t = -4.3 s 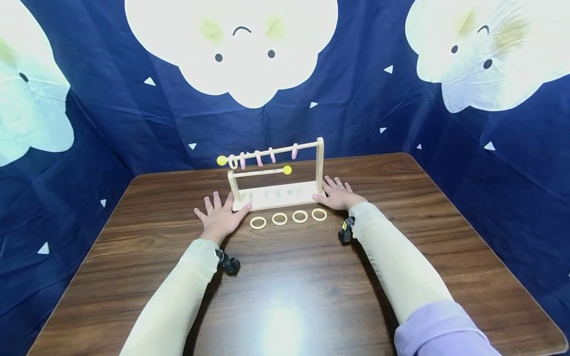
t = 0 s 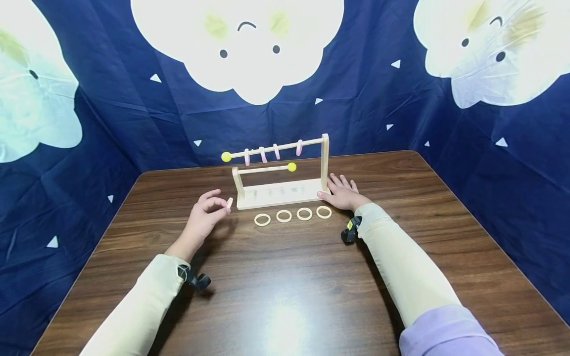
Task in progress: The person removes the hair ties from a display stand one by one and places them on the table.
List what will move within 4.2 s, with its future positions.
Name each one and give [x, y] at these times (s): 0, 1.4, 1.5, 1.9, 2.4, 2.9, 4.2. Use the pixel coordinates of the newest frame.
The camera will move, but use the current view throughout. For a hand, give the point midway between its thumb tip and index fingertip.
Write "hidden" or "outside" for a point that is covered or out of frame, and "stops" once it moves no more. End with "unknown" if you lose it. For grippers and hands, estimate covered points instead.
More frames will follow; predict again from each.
pale yellow hair tie: [230, 204] [242, 238] stops
light pink hair tie: [247, 157] [247, 157] [247, 157] [247, 157] [247, 157] [247, 157] [233, 160]
left hand: [220, 210] [234, 246] [234, 245] [236, 205] [236, 172] [240, 166] [224, 165]

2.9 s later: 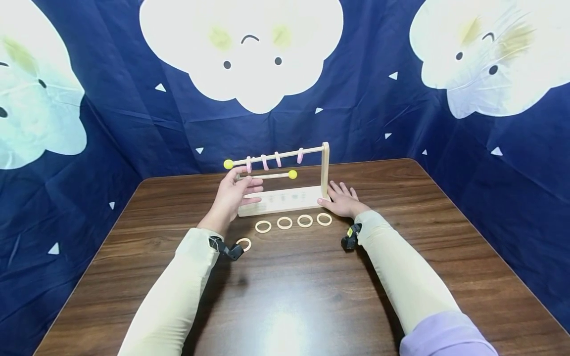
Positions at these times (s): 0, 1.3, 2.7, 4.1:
light pink hair tie: [248, 164] [235, 167] [221, 165] [242, 204]
left hand: [242, 173] [226, 171] [214, 169] [235, 212]

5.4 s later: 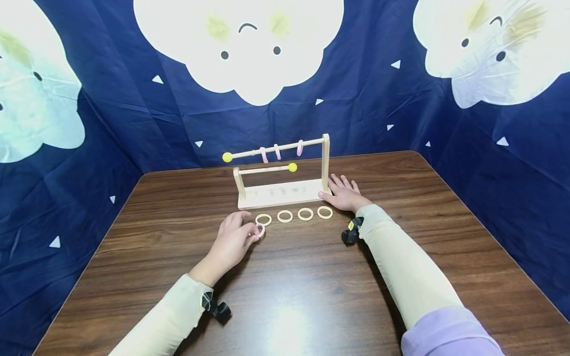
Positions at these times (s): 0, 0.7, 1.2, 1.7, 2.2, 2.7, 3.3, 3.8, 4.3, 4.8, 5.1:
pink hair tie: [264, 155] [264, 155] [264, 155] [264, 155] [264, 155] [263, 156] [252, 155] [239, 156] [230, 157] [225, 158] [216, 157]
left hand: [249, 240] [254, 244] [251, 208] [251, 169] [258, 163] [260, 164] [250, 161] [237, 161] [226, 163] [217, 162] [213, 161]

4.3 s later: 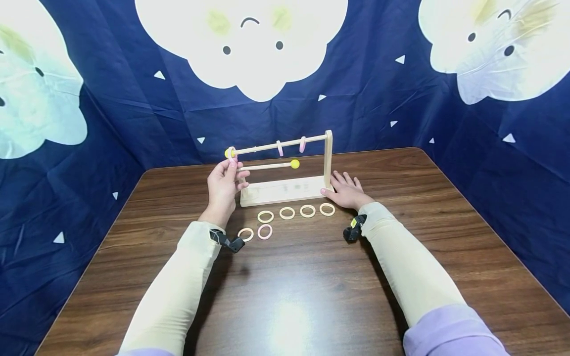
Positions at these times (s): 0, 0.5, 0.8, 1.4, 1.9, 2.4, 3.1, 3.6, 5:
pink hair tie: [232, 154] [227, 155] [218, 154] [219, 157] [235, 174] [248, 189] [275, 211] [285, 222] [288, 229]
left hand: [228, 160] [219, 159] [215, 158] [217, 165] [229, 182] [242, 197] [267, 219] [277, 230] [274, 206]

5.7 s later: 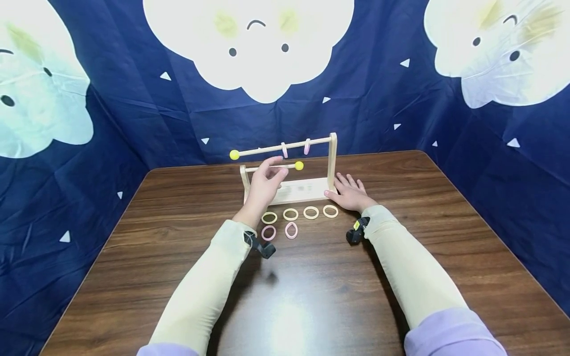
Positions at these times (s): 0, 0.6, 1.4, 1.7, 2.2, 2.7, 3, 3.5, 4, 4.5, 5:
pink hair tie: [284, 150] [284, 150] [270, 152] [258, 153] [240, 156] [228, 156] [227, 156] [230, 163] [253, 176] [272, 190] [292, 206]
left hand: [278, 163] [282, 156] [265, 156] [253, 158] [235, 161] [224, 161] [223, 161] [226, 169] [246, 183] [268, 197] [285, 212]

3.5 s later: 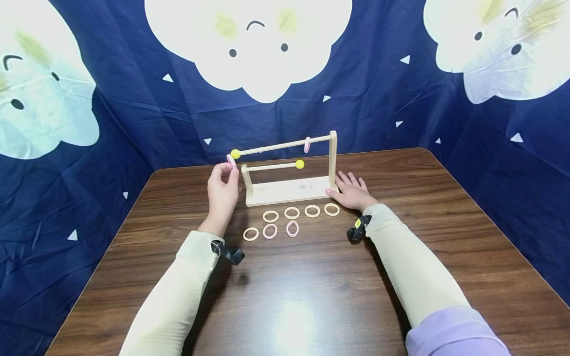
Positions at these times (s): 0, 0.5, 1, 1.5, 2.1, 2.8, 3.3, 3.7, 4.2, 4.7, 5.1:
pink hair tie: [232, 162] [254, 175] [273, 189] [293, 205] [309, 219] [313, 225] stops
left hand: [227, 169] [247, 182] [268, 196] [286, 211] [301, 226] [307, 232] [307, 226] [300, 186] [295, 157] [300, 150] [301, 153]

